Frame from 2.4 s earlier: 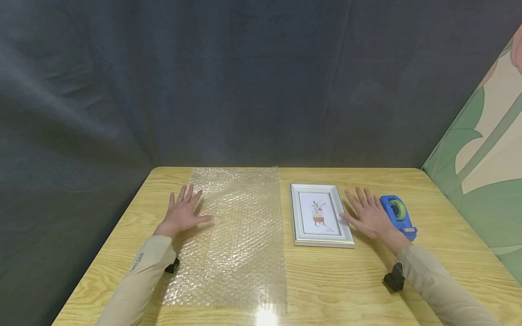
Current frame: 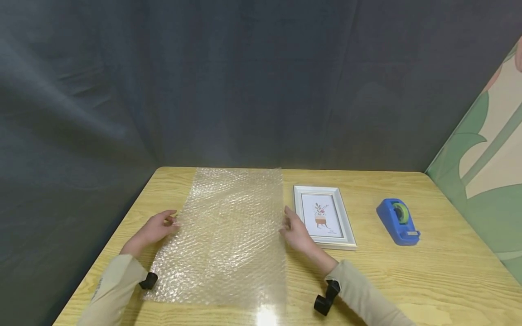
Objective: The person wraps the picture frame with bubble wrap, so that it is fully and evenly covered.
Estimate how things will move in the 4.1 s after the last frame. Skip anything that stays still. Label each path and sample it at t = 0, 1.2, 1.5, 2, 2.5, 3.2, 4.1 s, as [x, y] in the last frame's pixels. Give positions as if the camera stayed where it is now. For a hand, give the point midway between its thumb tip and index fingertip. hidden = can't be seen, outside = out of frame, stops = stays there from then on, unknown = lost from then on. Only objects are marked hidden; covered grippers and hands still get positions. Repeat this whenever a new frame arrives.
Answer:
left hand: [184, 219] [189, 208] [175, 225] [163, 245] [163, 243] [161, 248] [161, 238]
right hand: [290, 218] [292, 226] [300, 207] [297, 203] [298, 202] [298, 199] [302, 196]

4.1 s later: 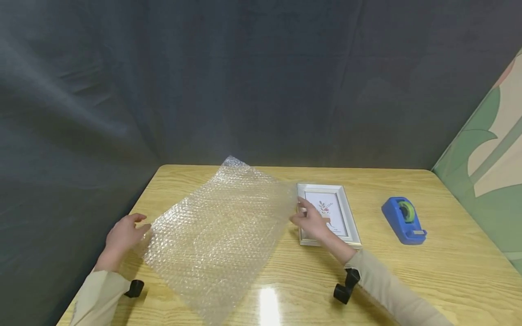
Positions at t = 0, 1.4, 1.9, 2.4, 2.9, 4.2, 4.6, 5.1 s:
white picture frame: [326, 214] [326, 215] [331, 220] [336, 229] [336, 229] [330, 212] [303, 204] [264, 207]
left hand: [155, 222] [312, 218] [314, 226] [320, 228] [320, 230] [310, 208] [284, 204] [245, 210]
right hand: [301, 207] [356, 213] [361, 221] [367, 229] [364, 229] [361, 211] [334, 205] [296, 206]

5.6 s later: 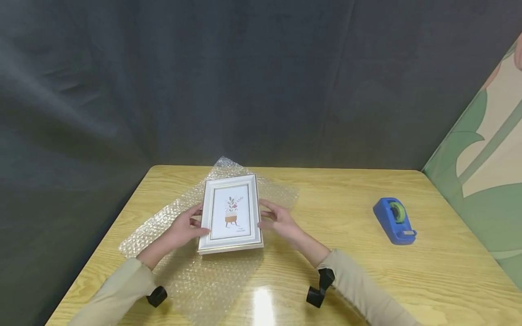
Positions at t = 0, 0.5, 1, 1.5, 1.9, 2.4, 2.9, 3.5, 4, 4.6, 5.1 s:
clear bubble wrap sheet: [214, 232] [214, 232] [214, 232] [214, 232] [214, 232] [214, 232] [214, 232] [214, 232] [214, 232] [214, 226] [230, 226]
white picture frame: [231, 213] [220, 216] [217, 220] [218, 223] [218, 223] [222, 220] [221, 218] [221, 217] [222, 217] [223, 217] [236, 218]
left hand: [212, 216] [203, 218] [201, 221] [203, 225] [199, 239] [202, 235] [203, 233] [204, 215] [209, 211] [210, 210] [222, 215]
right hand: [265, 212] [252, 217] [248, 221] [248, 226] [245, 239] [247, 236] [248, 233] [246, 239] [239, 279] [229, 265] [246, 240]

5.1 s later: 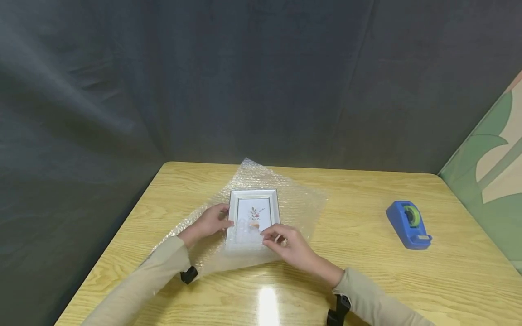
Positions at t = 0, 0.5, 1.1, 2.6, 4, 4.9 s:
clear bubble wrap sheet: [246, 226] [257, 228] [257, 227] [260, 225] [271, 227] [268, 227]
white picture frame: [253, 219] [263, 223] [263, 223] [263, 223] [273, 227] [274, 227]
left hand: [239, 215] [246, 215] [244, 211] [250, 218] [259, 223] [260, 223]
right hand: [268, 242] [276, 230] [277, 224] [283, 223] [293, 226] [298, 180]

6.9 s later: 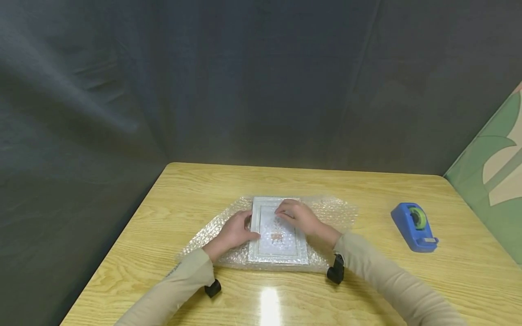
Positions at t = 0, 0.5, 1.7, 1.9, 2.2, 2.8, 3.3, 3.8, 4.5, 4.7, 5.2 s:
clear bubble wrap sheet: hidden [275, 232] [275, 232] [276, 232] [275, 232] [274, 233] [274, 233] [273, 232] [272, 232] [271, 232] [264, 232]

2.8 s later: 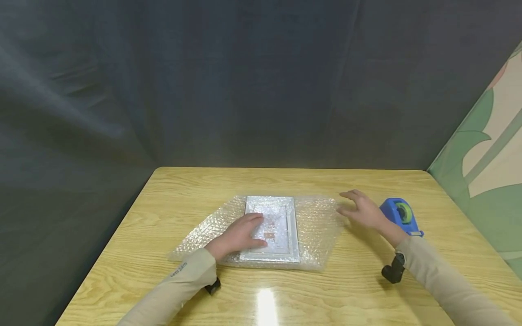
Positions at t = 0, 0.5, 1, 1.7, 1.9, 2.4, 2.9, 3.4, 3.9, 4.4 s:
clear bubble wrap sheet: [267, 232] [266, 232] [266, 231] [265, 231] [264, 231] [257, 231] stops
right hand: [344, 202] [350, 205] [351, 205] [340, 213] [335, 208] [303, 204] [282, 214] [276, 220] [272, 226] [275, 228]

